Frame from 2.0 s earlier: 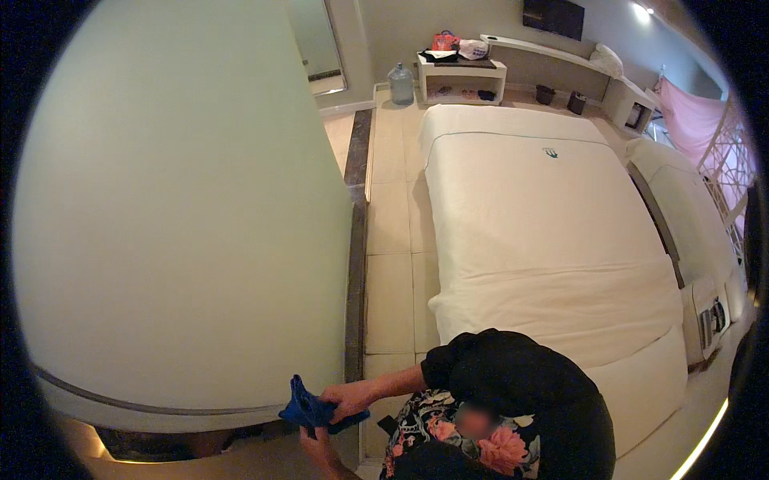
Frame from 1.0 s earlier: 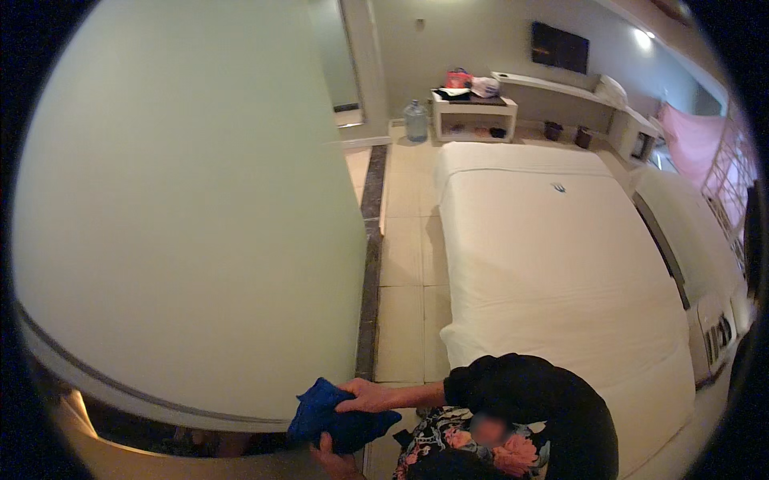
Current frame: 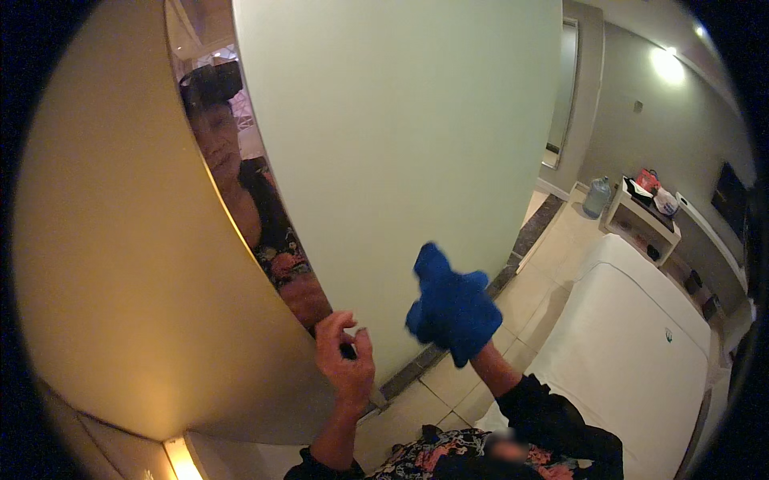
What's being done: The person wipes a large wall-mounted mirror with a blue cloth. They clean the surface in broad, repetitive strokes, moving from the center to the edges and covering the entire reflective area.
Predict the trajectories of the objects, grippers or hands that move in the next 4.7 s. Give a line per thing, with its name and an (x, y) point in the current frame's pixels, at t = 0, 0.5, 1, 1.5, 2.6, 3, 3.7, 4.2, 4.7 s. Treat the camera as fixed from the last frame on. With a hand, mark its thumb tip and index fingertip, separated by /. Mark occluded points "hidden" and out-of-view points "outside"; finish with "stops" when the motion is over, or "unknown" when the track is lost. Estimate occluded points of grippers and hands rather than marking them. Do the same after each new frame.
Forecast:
blue cleaning cloth: (453, 308) (345, 241) (291, 197) (305, 266) (389, 391) (433, 333) (491, 197) (313, 236) (285, 179)
left hand: (360, 330)/(350, 318) (302, 330)/(281, 307) (312, 284)/(281, 268) (310, 296)/(268, 276) (305, 269)/(275, 239) (316, 269)/(267, 254) (262, 316)/(221, 316) (273, 321)/(242, 316) (347, 276)/(352, 251)
right hand: (461, 289)/(443, 275) (318, 246)/(312, 233) (275, 194)/(271, 182) (282, 263)/(277, 249) (359, 391)/(355, 383) (419, 319)/(412, 318) (501, 194)/(496, 187) (299, 269)/(275, 255) (258, 215)/(236, 184)

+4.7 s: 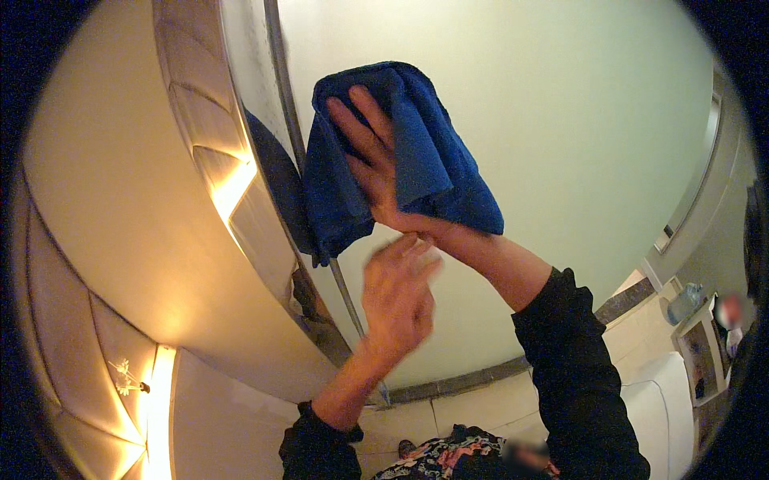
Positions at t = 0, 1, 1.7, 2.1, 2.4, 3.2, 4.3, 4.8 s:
blue cleaning cloth: (394, 156) (459, 118) (439, 163) (491, 53) (411, 72) (520, 63) outside (419, 197)
left hand: (419, 285)/(435, 263) (430, 145)/(384, 102) (443, 149)/(380, 104) (463, 51)/outside (417, 47)/outside (488, 37)/outside outside (395, 184)/(350, 150)
right hand: (351, 183)/(339, 142) (516, 118)/(518, 75) (499, 145)/(490, 110) (563, 37)/(569, 14) (443, 219)/(446, 174) (594, 78)/(619, 43) (429, 34)/outside (441, 247)/(426, 201)

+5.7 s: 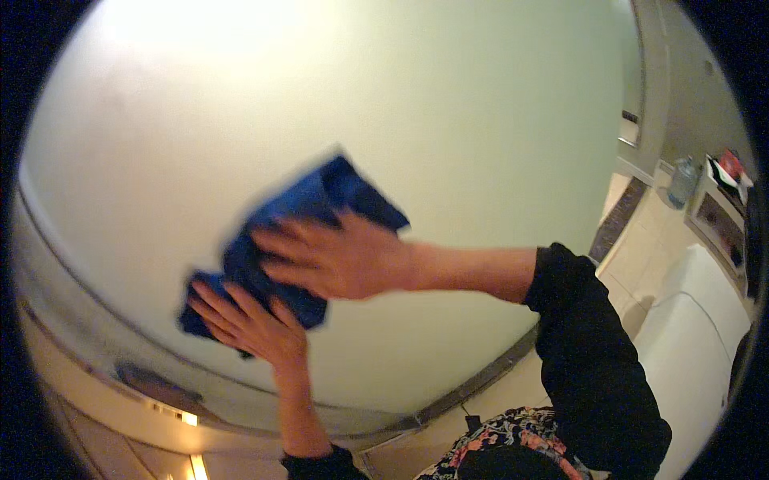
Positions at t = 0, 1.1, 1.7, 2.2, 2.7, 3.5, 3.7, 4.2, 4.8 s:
blue cleaning cloth: (288, 246) (434, 219) (188, 285) (321, 378) (328, 366) (402, 331) (377, 286) (468, 213) (452, 101)
left hand: (277, 297)/(224, 272) (425, 253)/(414, 212) (151, 298)/(108, 287) (340, 389)/(306, 384) (354, 383)/(323, 397) (408, 357)/(386, 352) (385, 325)/(351, 313) (477, 244)/(447, 218) (433, 114)/(413, 68)
right hand: (310, 286)/(277, 267) (461, 221)/(440, 197) (195, 269)/(149, 232) (349, 392)/(333, 388) (341, 386)/(319, 382) (417, 347)/(395, 342) (385, 310)/(368, 296) (468, 228)/(466, 200) (452, 120)/(456, 70)

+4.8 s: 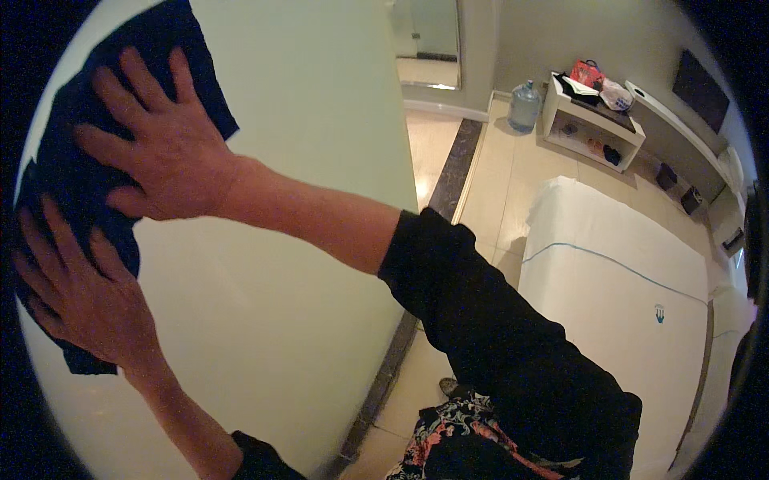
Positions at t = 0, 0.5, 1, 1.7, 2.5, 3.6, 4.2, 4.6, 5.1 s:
blue cleaning cloth: (102, 186) (246, 270) (74, 390) (239, 439) (262, 468) (312, 287) (346, 298) (349, 313) (444, 204)
left hand: (86, 224)/(50, 190) (257, 308)/(217, 284) unknown
right hand: (120, 202)/(90, 147) (269, 268)/(257, 238) unknown

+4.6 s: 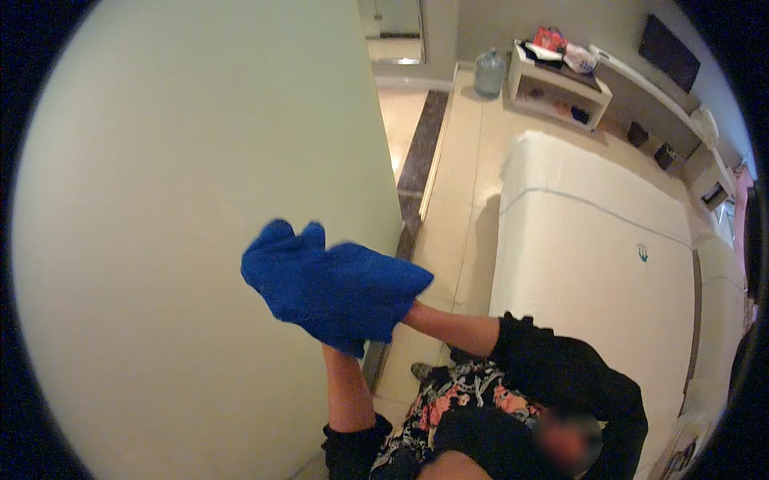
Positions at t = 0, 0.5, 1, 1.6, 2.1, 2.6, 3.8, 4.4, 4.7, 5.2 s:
blue cleaning cloth: (334, 288) (413, 158) (405, 312) (405, 312) (405, 312) (405, 312) (416, 307) (463, 238) (446, 214) (417, 175)
left hand: (325, 283)/(309, 268) (344, 210)/(342, 192) (250, 198)/(267, 165) (291, 191)/(289, 172) (339, 252)/(336, 250) (399, 324)/(397, 329) (418, 318)/(412, 315) (460, 235)/(456, 229) (434, 205)/(429, 205) (402, 198)/(403, 193)
right hand: (339, 313)/(333, 299) (375, 148)/(384, 111) (224, 146)/(202, 106) (491, 251)/(491, 250) (519, 255)/(519, 244) (521, 258)/(520, 243) (528, 258)/(524, 249) (449, 253)/(441, 254) (443, 216)/(436, 222) (424, 159)/(423, 162)

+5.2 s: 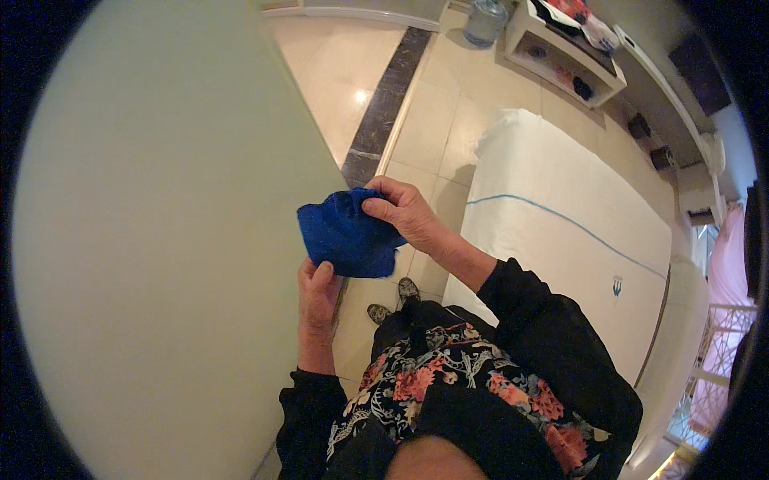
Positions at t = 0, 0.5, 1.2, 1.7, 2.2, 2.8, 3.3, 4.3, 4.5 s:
blue cleaning cloth: (348, 234) (310, 311) (183, 279) hidden hidden hidden hidden (155, 9) hidden
left hand: (328, 258)/(333, 240) (311, 286)/(302, 283) (191, 375)/(182, 369) unknown
right hand: (363, 206)/(362, 204) (293, 291)/(276, 264) (172, 144)/(163, 131) unknown

